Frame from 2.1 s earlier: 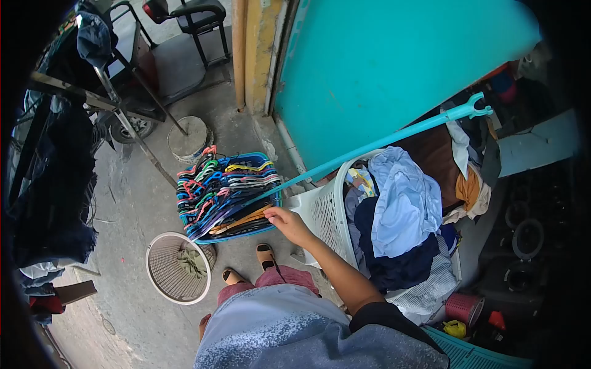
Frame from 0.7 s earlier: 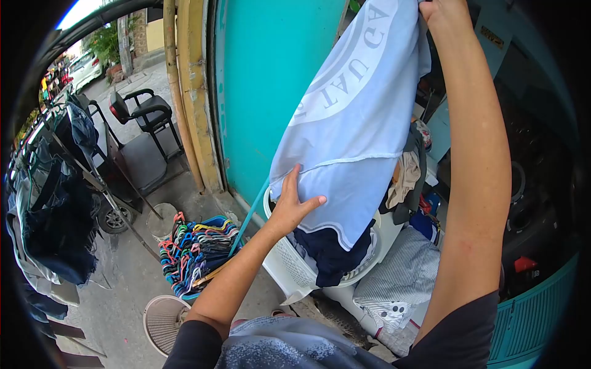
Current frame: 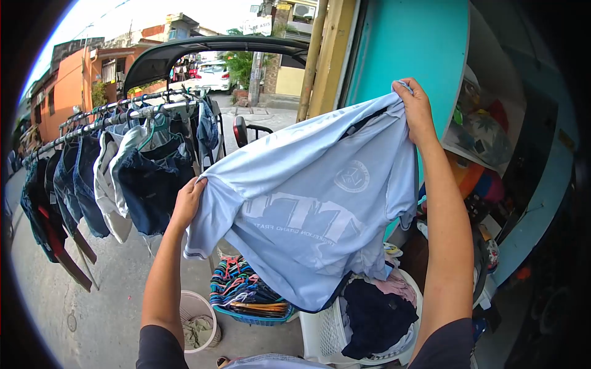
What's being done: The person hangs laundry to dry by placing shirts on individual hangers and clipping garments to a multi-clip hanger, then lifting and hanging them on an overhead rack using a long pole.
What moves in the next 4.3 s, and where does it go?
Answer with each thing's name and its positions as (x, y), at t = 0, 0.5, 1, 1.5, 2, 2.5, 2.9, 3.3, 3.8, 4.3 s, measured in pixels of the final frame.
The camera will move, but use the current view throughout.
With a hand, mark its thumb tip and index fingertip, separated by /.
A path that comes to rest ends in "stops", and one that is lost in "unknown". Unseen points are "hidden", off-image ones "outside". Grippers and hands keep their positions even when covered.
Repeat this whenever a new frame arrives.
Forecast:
light blue T-shirt with navy collar: (309, 203) (186, 204) (125, 240) (159, 302) (152, 303) (156, 291) (170, 292) (172, 294) stops
left hand: (205, 181)/(211, 182) (144, 185)/(143, 181) (97, 219)/(77, 209) (111, 306)/(116, 303) (109, 299)/(112, 287) (128, 297)/(132, 284) (142, 305)/(147, 291) (148, 314)/(151, 298) (153, 313)/(155, 297) (153, 312)/(156, 296)
right hand: (398, 81)/(395, 85) (160, 103)/(179, 103) (74, 172)/(75, 179) (169, 255)/(172, 261) (231, 317)/(231, 317) (249, 298)/(249, 300) (237, 278)/(236, 274) (231, 280)/(230, 280) (233, 280)/(232, 276) (238, 293)/(236, 292)

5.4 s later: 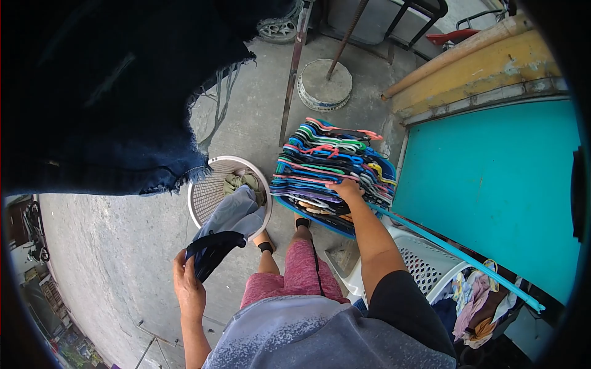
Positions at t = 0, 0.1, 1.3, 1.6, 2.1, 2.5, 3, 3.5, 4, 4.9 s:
light blue T-shirt with navy collar: (224, 229) (225, 230) (205, 239) (210, 236) (208, 233) (201, 233) (192, 232) (149, 268) (137, 322) (132, 358)
blue wrapped hanger with metal hook: hidden hidden (325, 179) (321, 178) (322, 188) (346, 225) (253, 271) (244, 284) (176, 345) (62, 312)
bunch of pink, blue and black plastic hangers: hidden hidden hidden hidden (292, 147) (293, 154) (253, 146) stops
left hand: (188, 280)/(191, 254) (189, 279)/(193, 254) (173, 270)/(173, 245) (176, 270)/(176, 245) (176, 263)/(177, 239) (176, 252)/(174, 227) (177, 252)/(171, 226) (116, 340)/(76, 349) (98, 325)/(87, 321) (60, 296)/(55, 294)
right hand: (326, 186)/(344, 184) (327, 189)/(344, 184) (360, 196)/(365, 193) (366, 186)/(374, 184) (411, 199)/(422, 201) (442, 260)/(453, 267) (345, 297)/(362, 299) (347, 303)/(357, 303) (202, 316)/(197, 307) outside

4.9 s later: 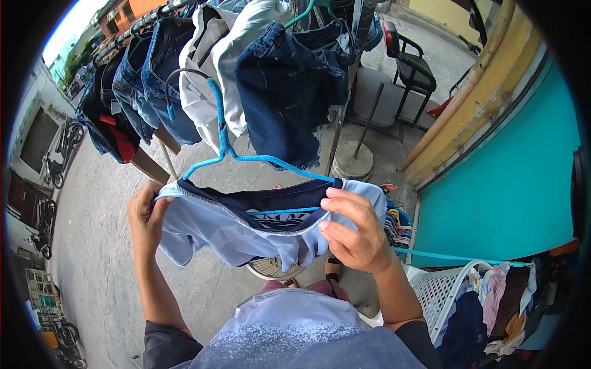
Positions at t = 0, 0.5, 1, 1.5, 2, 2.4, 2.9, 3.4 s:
light blue T-shirt with navy collar: (263, 226) (269, 217) (350, 238) (423, 174) (493, 160) (502, 143) (509, 136) (509, 132)
blue wrapped hanger with metal hook: (235, 166) (237, 134) (318, 106) (402, 20) (515, 72) (527, 62) (534, 52) hidden
long teal forked pole: (452, 259) (452, 259) (452, 259) (471, 261) (463, 257) (448, 198) (454, 126) (449, 121)
left hand: (172, 196)/(161, 196) (163, 186)/(156, 183) (180, 168)/(176, 162) (330, 66)/(310, 46) (471, 73)/(465, 61) (485, 63)/(476, 49) (489, 48)/(480, 32) (485, 42)/(475, 26)
right hand: (331, 229)/(333, 219) (384, 164)/(386, 158) (445, 187)/(461, 179) (521, 263)/(524, 276) (520, 256)/(519, 260) (483, 197)/(486, 188) (507, 137)/(502, 123) (506, 132)/(498, 116)

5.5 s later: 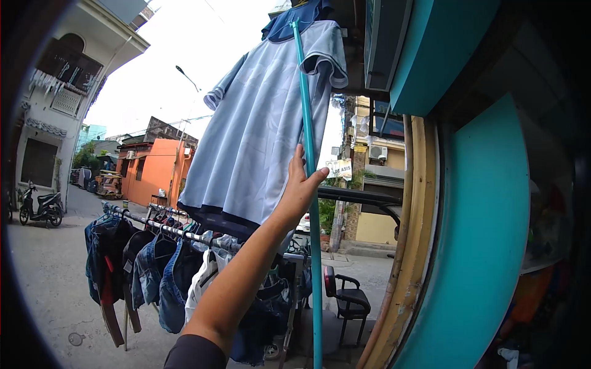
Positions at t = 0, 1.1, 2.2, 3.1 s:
light blue T-shirt with navy collar: (263, 129) (220, 52) hidden hidden
long teal forked pole: (312, 184) (263, 51) (315, 189) outside
left hand: (324, 169)/(299, 147) (176, 296)/(181, 293) (129, 281)/(147, 279) (185, 335)/(217, 312)
right hand: outside/(320, 368) (283, 84)/(293, 80) (293, 290)/(312, 278) outside

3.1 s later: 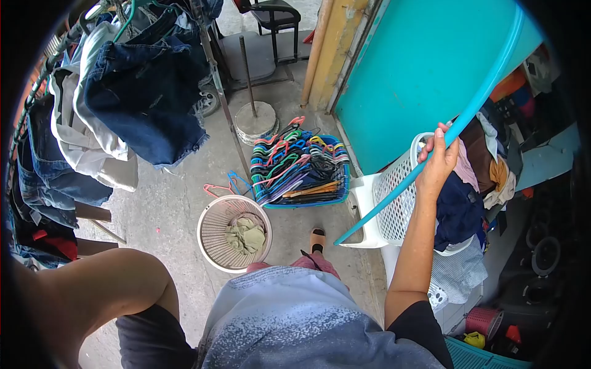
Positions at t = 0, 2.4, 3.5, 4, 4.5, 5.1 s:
long teal forked pole: (452, 134) (434, 114) (387, 142) (375, 150) stops
round pale pink laundry basket: (235, 233) (235, 233) (235, 233) (235, 233) (232, 233) (205, 252)
right hand: (439, 130)/(441, 124) (472, 88)/(466, 85) (389, 132)/(391, 139) (245, 212)/(242, 206) (245, 202)/(247, 198) (237, 206)/(240, 207)

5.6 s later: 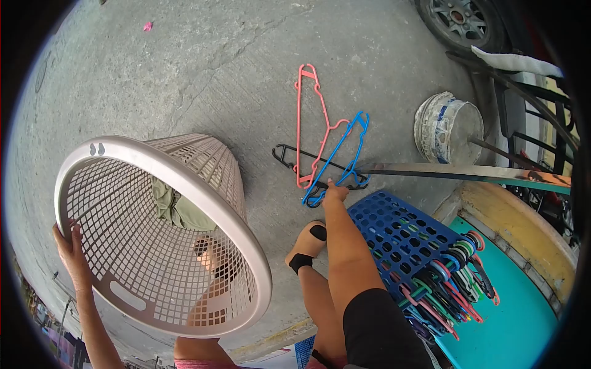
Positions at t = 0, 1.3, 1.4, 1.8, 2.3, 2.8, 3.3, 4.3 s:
round pale pink laundry basket: (166, 232) (166, 234) (165, 234) (165, 233) (161, 252) (291, 274) stops
bunch of pink, blue and black plastic hangers: (321, 148) (300, 136) (299, 135) (291, 143) (387, 201) (266, 294) (279, 311) hidden
left hand: (72, 227)/(65, 220) (73, 228)/(65, 222) (72, 228)/(64, 222) (73, 228)/(65, 222) (89, 252)/(88, 223) (213, 307)/(198, 277) (183, 348)/(179, 335) unknown
right hand: (332, 181)/(342, 187) (292, 156)/(300, 163) (295, 156)/(306, 165) (294, 168)/(303, 169) (356, 249)/(356, 257) (309, 319)/(323, 313) (314, 322)/(315, 314) unknown

